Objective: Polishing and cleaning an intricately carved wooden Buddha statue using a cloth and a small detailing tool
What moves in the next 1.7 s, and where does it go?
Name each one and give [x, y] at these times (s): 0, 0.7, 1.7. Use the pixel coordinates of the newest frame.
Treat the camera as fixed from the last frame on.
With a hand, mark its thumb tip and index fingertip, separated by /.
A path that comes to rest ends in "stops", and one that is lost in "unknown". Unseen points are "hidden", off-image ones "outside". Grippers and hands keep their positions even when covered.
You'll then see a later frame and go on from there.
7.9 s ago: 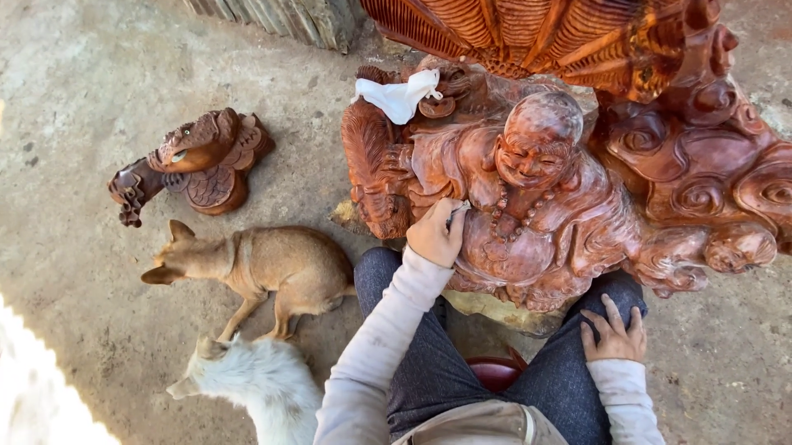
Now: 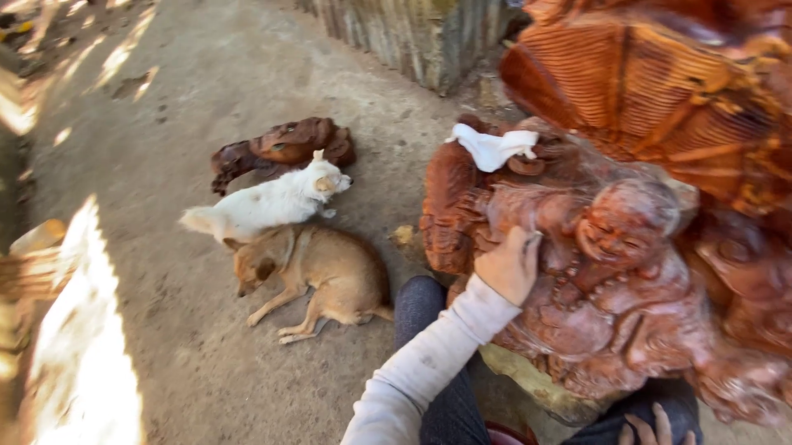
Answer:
left hand: [538, 241]/[527, 240] [552, 194]/[539, 198] [556, 183]/[556, 183]
right hand: [627, 425]/[623, 421] [625, 426]/[636, 412] [628, 426]/[637, 412]

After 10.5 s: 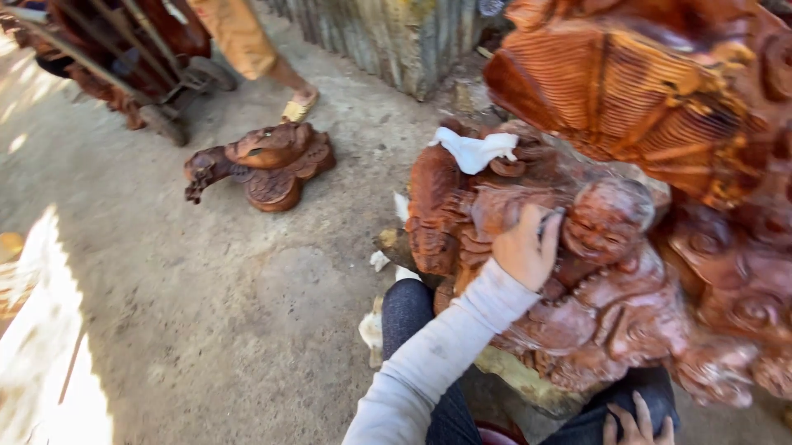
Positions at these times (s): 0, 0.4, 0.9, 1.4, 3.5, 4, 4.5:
small gray piece of sandpaper: [548, 219] [502, 243] [521, 235] hidden [531, 391] [536, 392] [539, 393]
left hand: [555, 219]/[542, 226] [511, 242]/[507, 241] [527, 239]/[514, 243] [547, 251]/[536, 266] [537, 389]/[544, 387] [541, 399]/[546, 384] [540, 397]/[543, 388]

